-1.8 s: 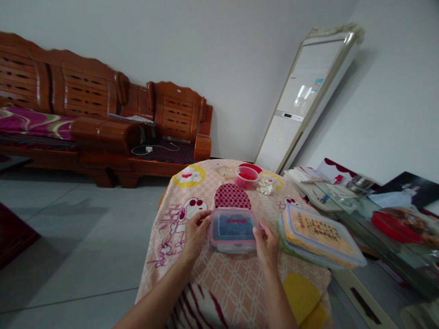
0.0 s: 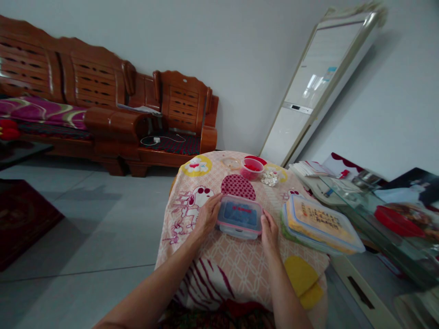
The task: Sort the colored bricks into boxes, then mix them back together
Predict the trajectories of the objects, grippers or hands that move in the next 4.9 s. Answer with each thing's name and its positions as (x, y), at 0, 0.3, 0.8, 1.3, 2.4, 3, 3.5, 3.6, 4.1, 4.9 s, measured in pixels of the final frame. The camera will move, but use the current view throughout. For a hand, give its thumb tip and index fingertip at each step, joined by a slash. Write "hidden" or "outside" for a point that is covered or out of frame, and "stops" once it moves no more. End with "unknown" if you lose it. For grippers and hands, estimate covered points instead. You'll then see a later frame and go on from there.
pink-rimmed clear rectangular lid: (239, 214) (239, 214) (239, 216) (237, 216) (239, 215) (238, 215) (238, 211) (243, 211) (332, 202) (333, 210)
rectangular box of blue bricks: (239, 221) (238, 222) (238, 223) (237, 223) (238, 222) (238, 221) (238, 217) (243, 217) (326, 212) (323, 216)
left hand: (220, 202)/(225, 196) (219, 203)/(226, 199) (243, 199)/(244, 202) (243, 201)/(245, 202) (232, 196)/(233, 190) (221, 191)/(225, 189) (219, 201)/(223, 201) (223, 202)/(226, 203) (223, 204)/(226, 205) (224, 208)/(227, 208)
right hand: (265, 216)/(262, 209) (260, 215)/(260, 208) (261, 215)/(261, 208) (238, 232)/(247, 212) (259, 217)/(263, 211) (263, 221)/(264, 213) (261, 223)/(264, 211) (267, 221)/(269, 211) (357, 220)/(357, 222) (278, 210)/(277, 200)

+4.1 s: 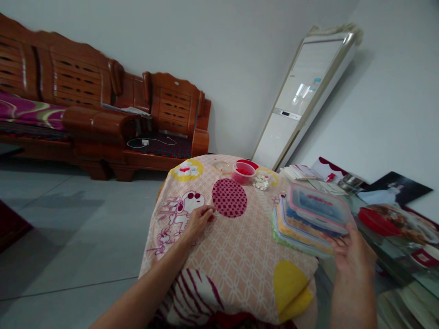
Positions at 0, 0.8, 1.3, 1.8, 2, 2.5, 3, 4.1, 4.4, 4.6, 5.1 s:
clear box of white bricks: (261, 182) (261, 182) (261, 182) (261, 182) (261, 182) (259, 180) (261, 186) (257, 199) stops
yellow-rimmed round lid: (223, 166) (223, 166) (223, 166) (223, 166) (223, 166) (223, 166) (223, 166) (223, 166) (224, 169) (224, 170) (218, 187)
left hand: (214, 210)/(217, 211) (215, 214)/(217, 214) (260, 200)/(264, 198) (282, 199)/(286, 195) (284, 199)/(285, 197) (273, 183)/(275, 182) (260, 192)/(260, 195) (224, 174)/(222, 164) (223, 175)/(224, 173) (220, 177)/(221, 174) (207, 193)/(209, 193)
right hand: (343, 224)/(343, 226) (269, 215)/(268, 205) (250, 232)/(247, 221) (255, 233)/(249, 232) (254, 238)/(248, 234) (255, 231)/(249, 232) (255, 228)/(251, 232) unknown

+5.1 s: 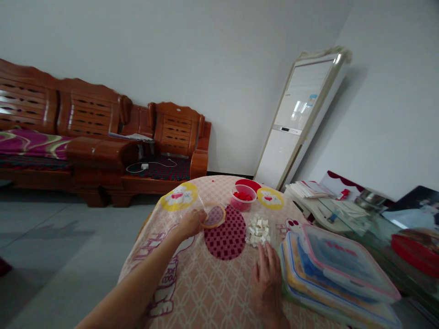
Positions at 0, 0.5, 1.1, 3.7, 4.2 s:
clear box of white bricks: (259, 232) (250, 248) (246, 273) (249, 272) (247, 268)
left hand: (200, 224)/(203, 223) (184, 223)/(193, 217) (185, 215)/(188, 213) (233, 211)/(237, 211) (236, 247)/(237, 241)
right hand: (258, 263)/(257, 244) (253, 266)/(249, 262) (255, 310)/(264, 289) unknown

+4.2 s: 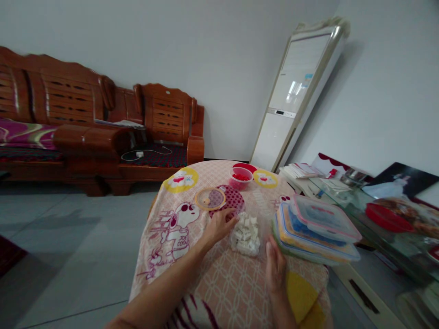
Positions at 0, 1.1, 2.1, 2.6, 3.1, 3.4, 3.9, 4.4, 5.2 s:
clear box of white bricks: (246, 234) (247, 236) (249, 233) (248, 236) (247, 236) (247, 238) (247, 237) (246, 232) (265, 208)
left hand: (237, 217)/(237, 213) (236, 219)/(237, 206) (238, 207)/(237, 210) (240, 207)/(236, 211) (240, 211)/(235, 213) (236, 232)/(229, 237) (238, 244)/(230, 256) (232, 231)/(226, 239) (251, 207)/(253, 209)
right hand: (270, 245)/(268, 235) (265, 226)/(267, 214) (264, 216)/(259, 213) (261, 210)/(261, 217) unknown

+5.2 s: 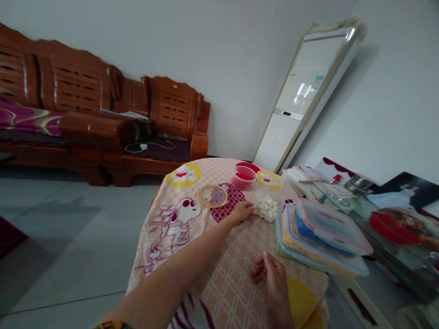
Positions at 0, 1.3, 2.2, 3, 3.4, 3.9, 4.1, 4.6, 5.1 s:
yellow-rimmed round lid: (213, 196) (252, 235) (247, 241) (249, 265) (249, 224) (238, 221) stops
round tub of red bricks: (244, 177) (244, 177) (246, 175) (228, 214) (225, 223) (233, 230) stops
left hand: (254, 207)/(255, 208) (244, 209)/(237, 215) (242, 187)/(243, 181) (216, 211)/(210, 221) (215, 205)/(220, 209) (220, 206)/(221, 206) (222, 205)/(222, 206) (221, 208)/(222, 206) (221, 208)/(224, 201)
right hand: (266, 252)/(258, 263) (270, 258)/(262, 256) (267, 259)/(261, 257) (277, 274)/(274, 266) (269, 241)/(267, 240) (261, 224)/(259, 233) (260, 220)/(256, 226) (259, 220)/(256, 214) (256, 215)/(253, 209)

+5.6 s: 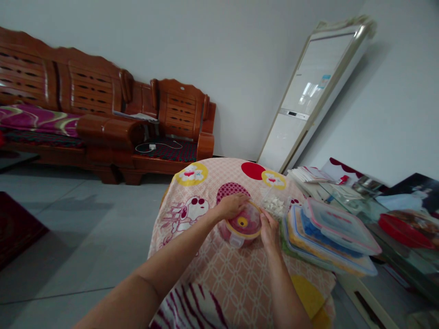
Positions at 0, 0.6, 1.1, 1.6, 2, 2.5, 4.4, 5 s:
yellow-rimmed round lid: (244, 219) (243, 220) (243, 220) (242, 219) (243, 220) (242, 220) (244, 208) (243, 206)
round tub of red bricks: (240, 227) (240, 228) (240, 228) (239, 227) (242, 227) (241, 228) (244, 217) (242, 215)
left hand: (245, 205)/(251, 201) (250, 209)/(250, 203) (250, 209)/(250, 202) (237, 185)/(245, 193) (233, 239)/(233, 206) (237, 249)/(233, 206) (232, 223)/(226, 203) (228, 201)/(231, 199)
right hand: (263, 214)/(258, 208) (262, 214)/(258, 208) (260, 213)/(258, 204) (261, 213)/(258, 204) (264, 223)/(261, 212) (264, 225)/(262, 213) (271, 215)/(262, 212) (259, 221)/(253, 218)

